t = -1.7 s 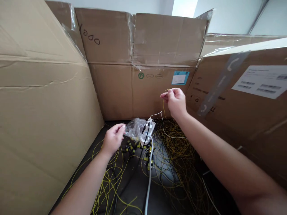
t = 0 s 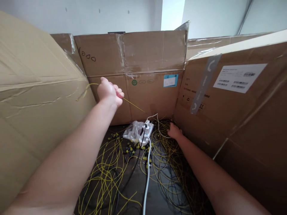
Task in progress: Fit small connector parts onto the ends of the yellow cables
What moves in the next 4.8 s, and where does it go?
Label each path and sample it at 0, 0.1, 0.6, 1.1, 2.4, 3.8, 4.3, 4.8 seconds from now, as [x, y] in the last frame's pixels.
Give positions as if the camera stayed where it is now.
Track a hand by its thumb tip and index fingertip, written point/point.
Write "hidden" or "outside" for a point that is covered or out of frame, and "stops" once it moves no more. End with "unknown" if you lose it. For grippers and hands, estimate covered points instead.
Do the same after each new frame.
thin yellow cable: [128, 101] [125, 100] [111, 101] [118, 114] [151, 120] [131, 191] [128, 191] [128, 196]
left hand: [103, 75]/[110, 86] [94, 70]/[102, 81] [45, 47]/[60, 63] [74, 66]/[85, 85] [100, 142]/[98, 153] [132, 149]/[138, 153] [125, 146]/[131, 150] [126, 147]/[129, 156]
right hand: [168, 130]/[170, 124] [169, 130]/[170, 123] [169, 129]/[172, 123] [148, 138]/[138, 124] [157, 97]/[159, 90] [131, 179]/[129, 183] [126, 163]/[127, 169] [127, 156]/[128, 167]

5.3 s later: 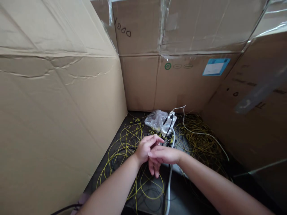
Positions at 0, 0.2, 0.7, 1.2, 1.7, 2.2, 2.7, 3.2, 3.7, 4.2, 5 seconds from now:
thin yellow cable: [161, 185] [160, 180] [161, 179] [162, 177] [163, 181] stops
left hand: [156, 136]/[163, 143] [153, 134]/[158, 138] [159, 144]/[159, 145] [158, 139]/[159, 146] [161, 142]/[160, 147] [163, 145]/[157, 152] [161, 143]/[160, 144] [160, 140]/[162, 141] [160, 141]/[161, 146] [161, 143]/[162, 148] [160, 142]/[161, 146]
right hand: [149, 155]/[155, 168] [152, 165]/[152, 167] [152, 139]/[149, 138] [163, 130]/[163, 133] [161, 135]/[161, 136] [163, 134]/[161, 135] [163, 134]/[160, 136] [161, 136]/[159, 136] [161, 138]/[159, 139] stops

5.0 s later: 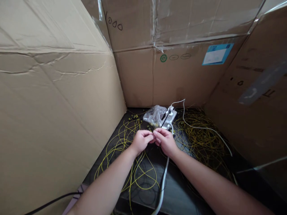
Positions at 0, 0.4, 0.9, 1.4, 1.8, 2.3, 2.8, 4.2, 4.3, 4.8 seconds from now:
left hand: [155, 136]/[156, 140] [154, 137]/[155, 141] [154, 137]/[155, 140] [155, 136]/[155, 140] [155, 133]/[155, 136] [155, 133]/[155, 137] [154, 132]/[153, 136] [141, 124]/[141, 126] stops
right hand: [155, 132]/[154, 133] [155, 131]/[154, 134] [156, 131]/[155, 134] [156, 131]/[154, 133] [156, 131]/[154, 134] [156, 131]/[154, 135] [156, 131]/[154, 132] [151, 130]/[151, 130] [150, 129]/[150, 129] [166, 144]/[171, 148]

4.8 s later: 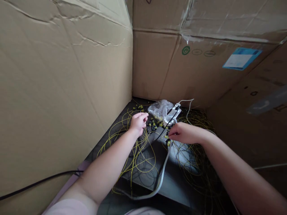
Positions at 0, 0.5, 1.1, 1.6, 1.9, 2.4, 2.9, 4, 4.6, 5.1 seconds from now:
small yellow and black connector: hidden hidden hidden [162, 130] [153, 120] [158, 119] stops
left hand: [149, 114]/[147, 116] [149, 115]/[147, 116] [150, 115]/[148, 117] [151, 116]/[149, 118] [153, 117]/[153, 121] [156, 119]/[156, 123] stops
right hand: [171, 136]/[175, 141] [170, 140]/[170, 141] [167, 141]/[168, 141] [165, 132]/[161, 133] [156, 120]/[153, 119] [161, 122]/[159, 116] [163, 117]/[159, 116] stops

